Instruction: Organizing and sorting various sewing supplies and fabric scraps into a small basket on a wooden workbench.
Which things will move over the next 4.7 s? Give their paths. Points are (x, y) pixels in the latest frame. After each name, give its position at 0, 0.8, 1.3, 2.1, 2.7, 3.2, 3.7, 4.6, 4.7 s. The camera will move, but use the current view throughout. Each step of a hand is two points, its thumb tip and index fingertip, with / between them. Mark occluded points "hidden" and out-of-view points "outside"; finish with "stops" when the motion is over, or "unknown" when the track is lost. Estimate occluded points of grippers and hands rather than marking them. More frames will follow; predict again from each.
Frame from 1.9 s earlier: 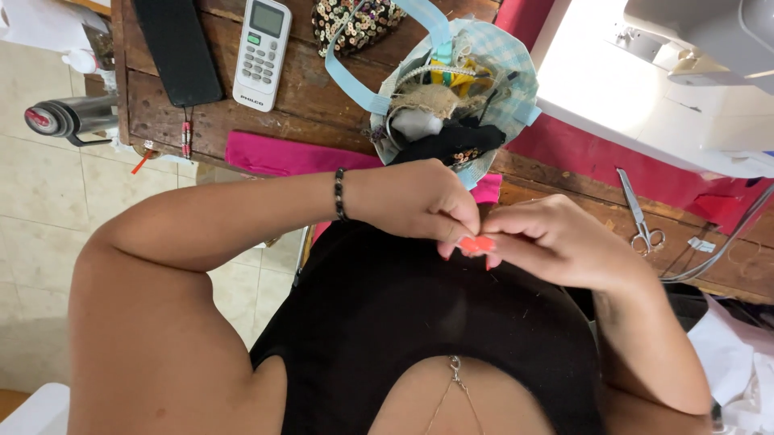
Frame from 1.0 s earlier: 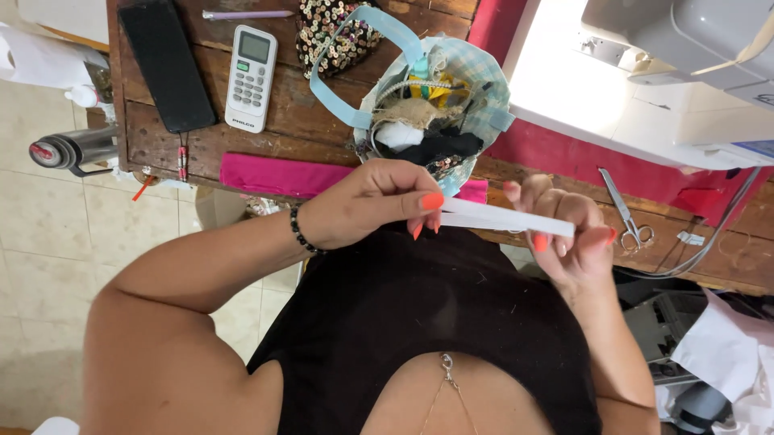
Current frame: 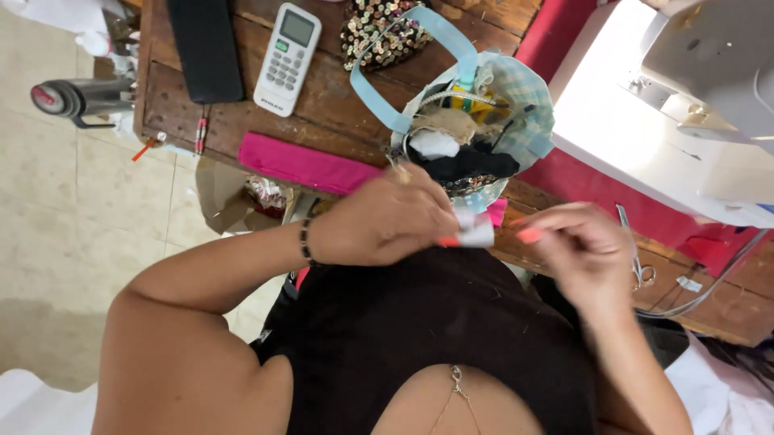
light blue gingham fabric basket: (474, 130) (474, 130) (474, 130) (477, 148) (486, 153) (497, 138) (495, 126) (473, 125) (477, 126)
white ribbon strip: (474, 231) (501, 83) (501, 83) hidden hidden hidden hidden hidden hidden
black sequined fabric heart: (469, 169) (469, 169) (458, 164) (507, 96) (504, 107) (485, 122) (488, 98) (454, 78) (452, 79)
left hand: (439, 235)/(458, 233) (484, 62)/(467, 72) (448, 104)/(444, 120) (486, 128)/(483, 67) (478, 123)/(497, 64) (439, 170)/(480, 98) (456, 99)/(503, 82) (482, 109)/(488, 103) (467, 112)/(488, 96)
right hand: (523, 232)/(530, 230) (564, 159)/(565, 155) (478, 181)/(476, 147) (545, 103)/(570, 72) (493, 189)/(486, 182) (467, 182)/(471, 172) (485, 225)/(480, 175) (500, 170)/(496, 165) (499, 176)/(495, 166)

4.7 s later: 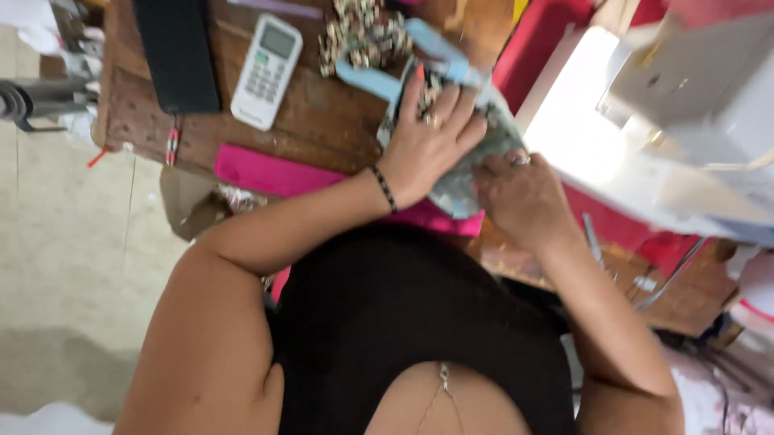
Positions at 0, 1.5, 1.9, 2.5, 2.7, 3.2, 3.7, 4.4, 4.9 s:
light blue gingham fabric basket: (460, 143) (473, 104) (466, 135) (466, 135) (471, 137) (477, 129) (471, 128) (469, 139) (468, 146)
black sequined fabric heart: (438, 99) hidden (454, 137) (454, 137) (464, 135) (471, 158) (443, 181) stops
white fabric scrap: (443, 99) (443, 99) (443, 99) (443, 99) (443, 99) (443, 99) (444, 90) (447, 150) (467, 182)
left hand: (453, 133)/(475, 120) (496, 178)/(535, 143) unknown
right hand: (483, 192)/(477, 182) (537, 193)/(542, 172) (525, 216)/(550, 188) (460, 166)/(491, 81) (469, 150)/(476, 90) (463, 195)/(456, 143) (456, 134)/(471, 141) (444, 179)/(452, 137) (464, 149)/(469, 121)

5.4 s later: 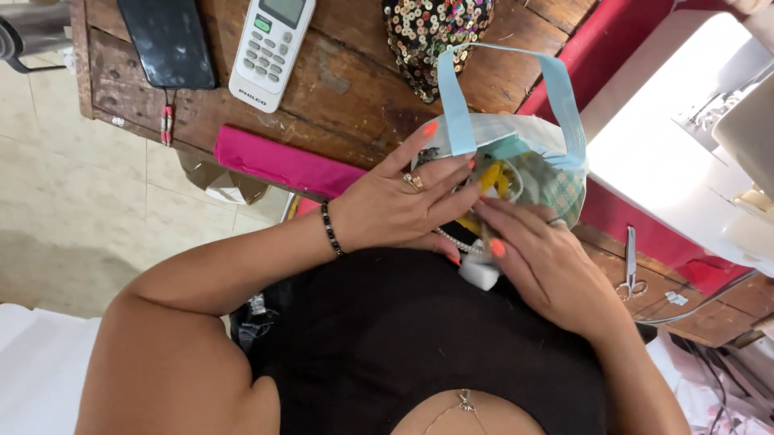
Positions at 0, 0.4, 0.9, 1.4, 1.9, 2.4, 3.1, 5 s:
light blue gingham fabric basket: (508, 181) (509, 178) (517, 174) (510, 165) (501, 170) stops
left hand: (467, 264)/(482, 181) (465, 235)/(480, 189) (475, 250)/(482, 185) (470, 218)/(459, 200) (467, 235)/(465, 188) (469, 233)/(468, 191) (542, 250)/(568, 233) (419, 124)/(429, 108)
right hand: (495, 248)/(477, 204) (522, 197)/(537, 161) (492, 249)/(465, 214) (489, 181)/(479, 170) (500, 158)/(480, 136) (484, 157)/(487, 140) (557, 203)/(547, 209) (543, 282)/(561, 264)

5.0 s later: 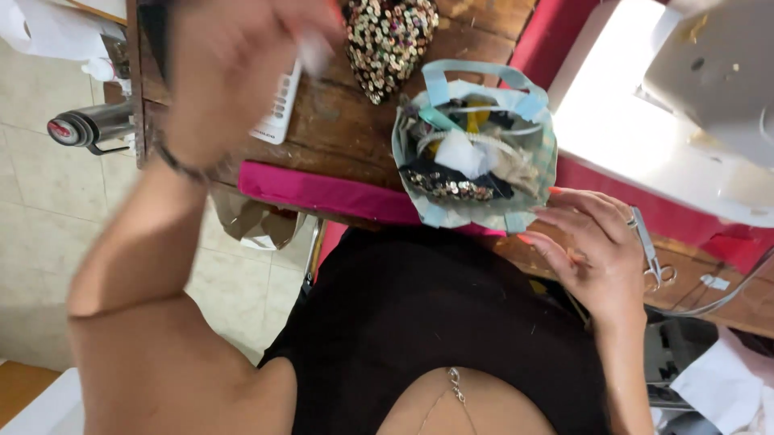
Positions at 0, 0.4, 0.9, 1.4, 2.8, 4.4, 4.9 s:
light blue gingham fabric basket: (475, 151) (484, 158) (474, 159) (488, 162) stops
black sequined fabric heart: (453, 184) (453, 184) (453, 184) (453, 184) (433, 146) hidden (446, 184)
white fabric scrap: (463, 153) (495, 155) (483, 126) (122, 232) hidden hidden hidden
yellow fabric ribbon: (474, 118) (474, 118) (474, 118) hidden hidden (572, 233) (560, 223)
burlap scrap: (514, 163) (510, 155) (506, 146) hidden (507, 145) stops
left hand: (355, 81)/(364, 72) (451, 151)/(474, 155) (470, 121)/(503, 90) (146, 231)/(138, 214) (428, 185)/(436, 108) unknown
right hand: (523, 239)/(533, 218) (515, 160)/(503, 135) (523, 192)/(515, 174) (472, 272)/(465, 212) (525, 226)/(535, 212) (720, 293)/(683, 298) (671, 315)/(721, 311)

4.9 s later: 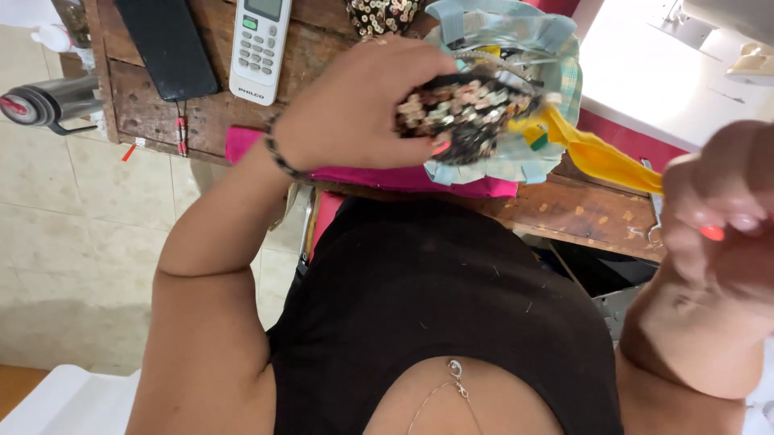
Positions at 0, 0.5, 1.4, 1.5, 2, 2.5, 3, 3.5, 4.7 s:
black sequined fabric heart: (462, 115) (452, 96) (433, 99) (437, 94) (448, 83) (442, 82) (489, 101) stops
yellow fabric ribbon: (593, 151) (569, 112) (638, 193) (584, 165) (513, 135) (522, 137) (600, 170) (342, 46) (344, 121)
small white paper piece: hidden hidden hidden hidden hidden hidden (699, 202) (325, 164) (261, 219)
left hand: (440, 140)/(447, 97) (419, 92)/(441, 41) (395, 110)/(403, 42) (400, 103)/(404, 29) (418, 93)/(430, 38) (408, 93)/(419, 31) (548, 271)/(616, 72) (337, 109)/(364, 85) (257, 162)/(259, 162)
right hand: (710, 246)/outside (580, 173)/(566, 137) (749, 223)/(752, 199) (653, 164)/(630, 169) (532, 91)/(542, 94) (587, 92)/(568, 127) (718, 220)/(683, 181) (364, 143)/(344, 143) (273, 206)/(257, 210)

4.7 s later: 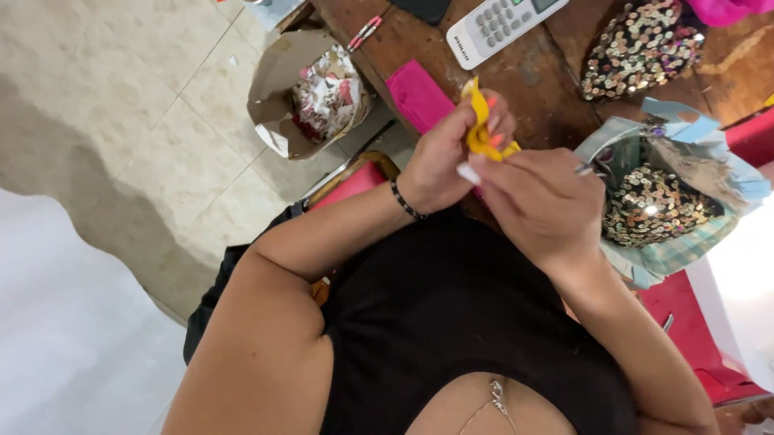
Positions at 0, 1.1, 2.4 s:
light blue gingham fabric basket: (671, 193) (671, 193) outside
yellow fabric ribbon: (484, 127) (301, 93) hidden
small white paper piece: (468, 173) outside hidden
left hand: (486, 121)/(490, 123) (242, 87)/(235, 74) (638, 120)/(672, 107)
right hand: (486, 169)/(480, 165) outside (730, 337)/(763, 310)

